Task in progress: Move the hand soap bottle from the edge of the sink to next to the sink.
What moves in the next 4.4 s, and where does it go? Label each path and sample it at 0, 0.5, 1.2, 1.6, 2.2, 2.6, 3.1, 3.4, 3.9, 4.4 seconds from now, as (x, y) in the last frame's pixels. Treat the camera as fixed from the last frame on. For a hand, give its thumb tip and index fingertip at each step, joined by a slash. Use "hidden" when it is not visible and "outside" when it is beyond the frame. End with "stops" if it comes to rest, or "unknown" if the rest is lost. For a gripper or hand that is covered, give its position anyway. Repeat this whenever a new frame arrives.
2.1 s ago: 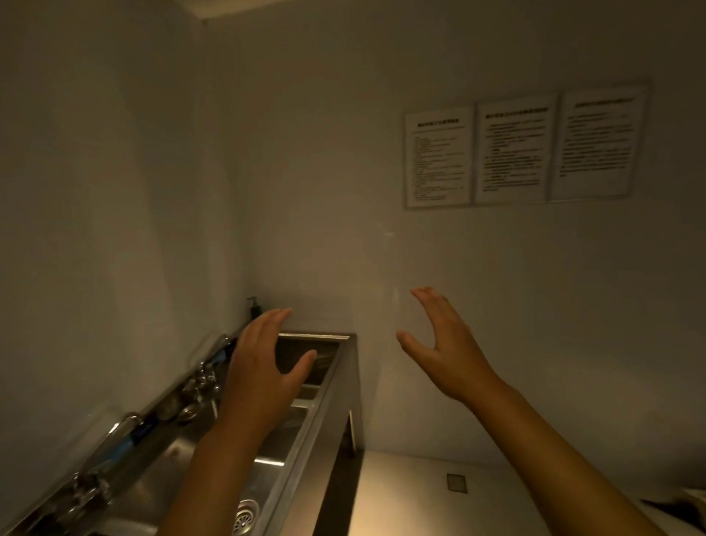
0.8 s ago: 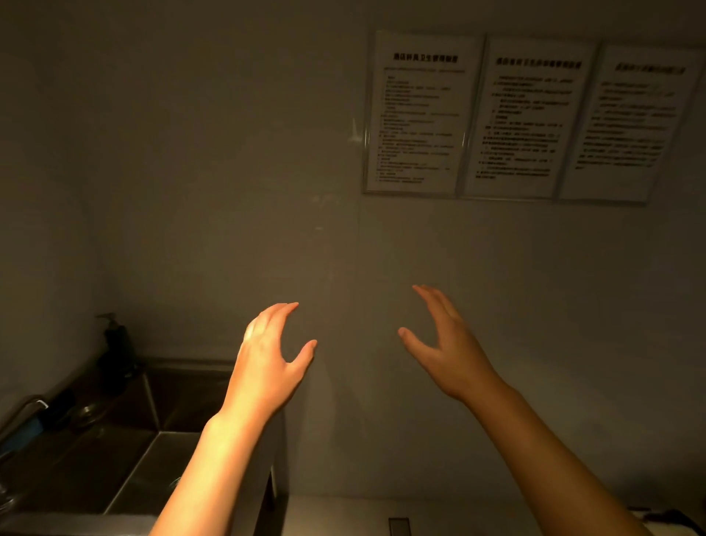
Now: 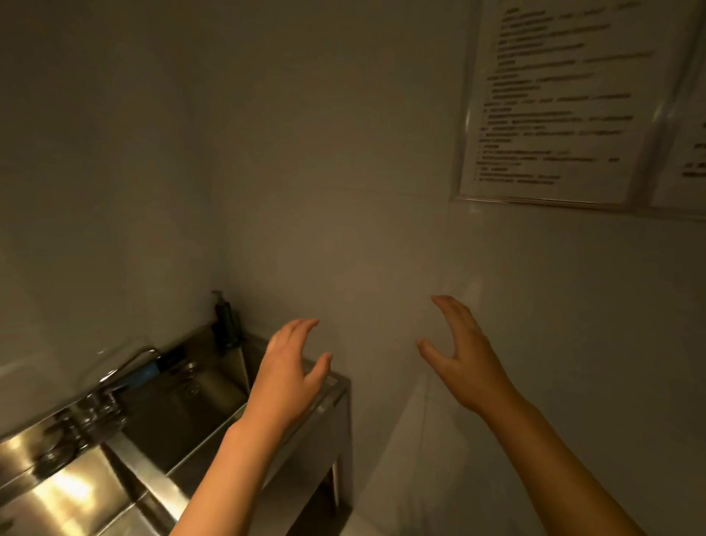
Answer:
dark green pump soap bottle: (227, 322) (227, 322) (227, 322) (227, 322) (227, 322) (221, 319) (223, 324) (221, 323) (203, 316) (141, 329)
left hand: (329, 352)/(317, 317) (195, 342)/(179, 320) (146, 330)/(132, 316) (149, 333)/(135, 321) (192, 319)/(183, 307) (198, 321)/(188, 313) (196, 329)/(188, 317) (192, 331)/(186, 317) (184, 328)/(173, 315) (145, 329)/(123, 316)
right hand: (420, 338)/(434, 295) (312, 317)/(319, 286) (226, 296)/(230, 273) (214, 294)/(217, 276) (217, 300)/(219, 286) (215, 311)/(221, 296) (216, 315)/(218, 303) (213, 313)/(216, 301) (197, 305)/(200, 292) (142, 312)/(133, 292)

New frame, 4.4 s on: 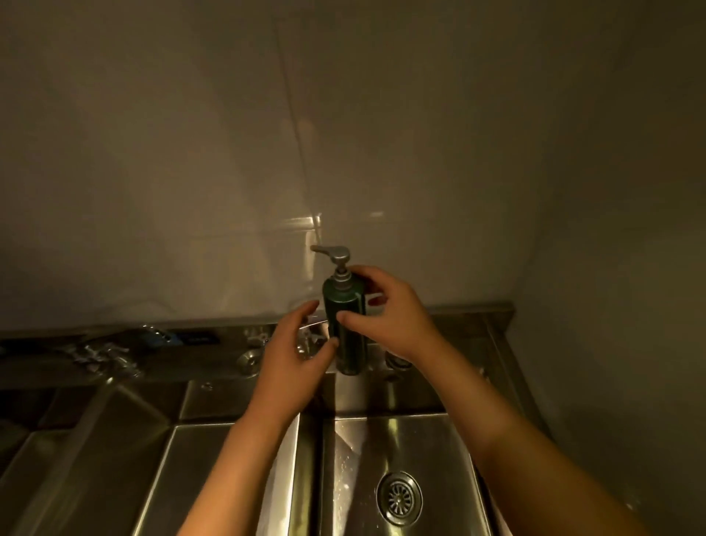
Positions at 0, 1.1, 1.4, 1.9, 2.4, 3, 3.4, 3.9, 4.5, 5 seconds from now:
dark green pump soap bottle: (346, 316) outside outside hidden hidden hidden hidden outside hidden outside
left hand: (336, 340)/(319, 298) outside unknown
right hand: (341, 314)/(346, 267) outside unknown

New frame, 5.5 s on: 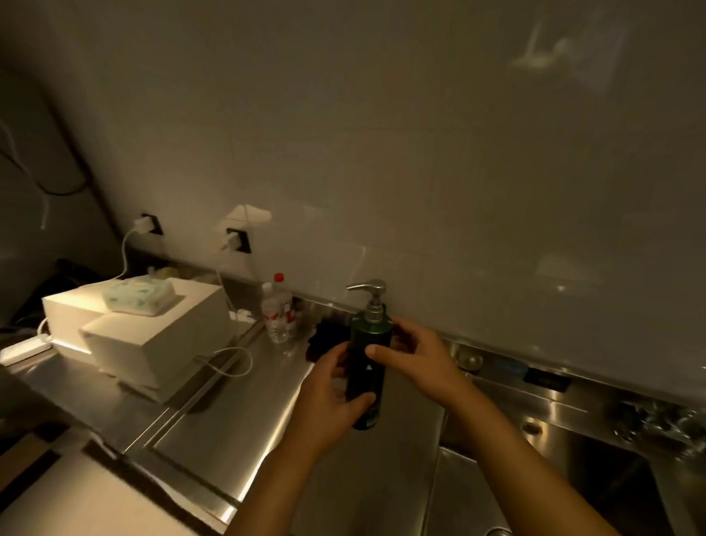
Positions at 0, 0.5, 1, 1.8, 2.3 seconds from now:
dark green pump soap bottle: (367, 359) (418, 340) (399, 330) (398, 323) (395, 324)
left hand: (372, 394)/(357, 340) (415, 372)/(411, 327) (392, 354)/(390, 332) stops
right hand: (369, 347)/(372, 319) (419, 336)/(429, 309) (396, 328)/(406, 307) (394, 325)/(404, 310) (389, 325)/(402, 311)

